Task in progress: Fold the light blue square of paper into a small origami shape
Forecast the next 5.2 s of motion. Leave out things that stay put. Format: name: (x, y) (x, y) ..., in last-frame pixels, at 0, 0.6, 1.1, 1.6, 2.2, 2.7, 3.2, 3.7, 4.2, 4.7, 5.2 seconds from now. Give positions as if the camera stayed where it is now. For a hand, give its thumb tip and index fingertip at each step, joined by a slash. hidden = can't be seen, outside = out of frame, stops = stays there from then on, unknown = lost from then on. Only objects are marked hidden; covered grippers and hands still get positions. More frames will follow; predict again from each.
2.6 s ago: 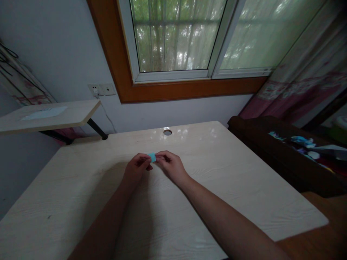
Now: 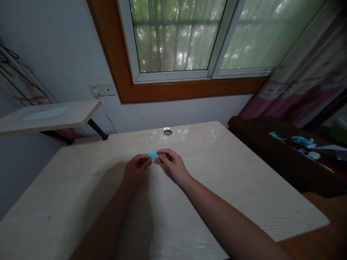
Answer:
light blue origami paper: (153, 155) (154, 160) (153, 161) (154, 161) (156, 159) (156, 158) (155, 159) (155, 160) (154, 163) stops
left hand: (151, 161)/(150, 159) (151, 161)/(151, 164) stops
right hand: (160, 156)/(158, 153) (157, 159)/(156, 157) (158, 159)/(158, 155) (157, 160)/(157, 156) (160, 158)/(161, 153) (160, 157)/(161, 153) (160, 158)/(159, 154) (157, 161)/(158, 156) (155, 162)/(155, 161) stops

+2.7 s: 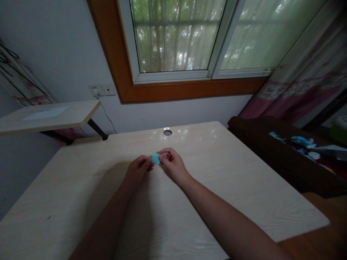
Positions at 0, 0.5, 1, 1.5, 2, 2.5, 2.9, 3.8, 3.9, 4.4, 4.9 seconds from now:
right hand: (160, 157)/(161, 153) (160, 158)/(159, 154) (157, 161)/(158, 156) (155, 163)/(155, 161) (156, 161)/(156, 159) (155, 162)/(156, 160) (157, 161)/(158, 158) (155, 162)/(155, 162) stops

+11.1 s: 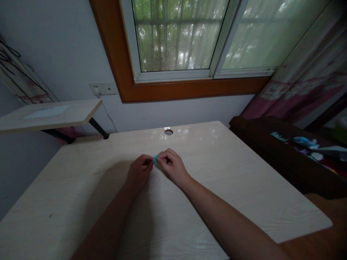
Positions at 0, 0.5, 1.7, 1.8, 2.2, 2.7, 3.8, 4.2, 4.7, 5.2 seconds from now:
left hand: (153, 163)/(154, 160) (152, 162)/(152, 160) (151, 161)/(151, 159) (151, 161)/(151, 158) (152, 160)/(151, 154) (151, 160)/(150, 153) (147, 156)/(149, 158) (148, 157)/(148, 157) (151, 159)/(151, 155) (149, 159)/(151, 157)
right hand: (159, 160)/(159, 161) (161, 158)/(162, 157) (158, 161)/(155, 158) stops

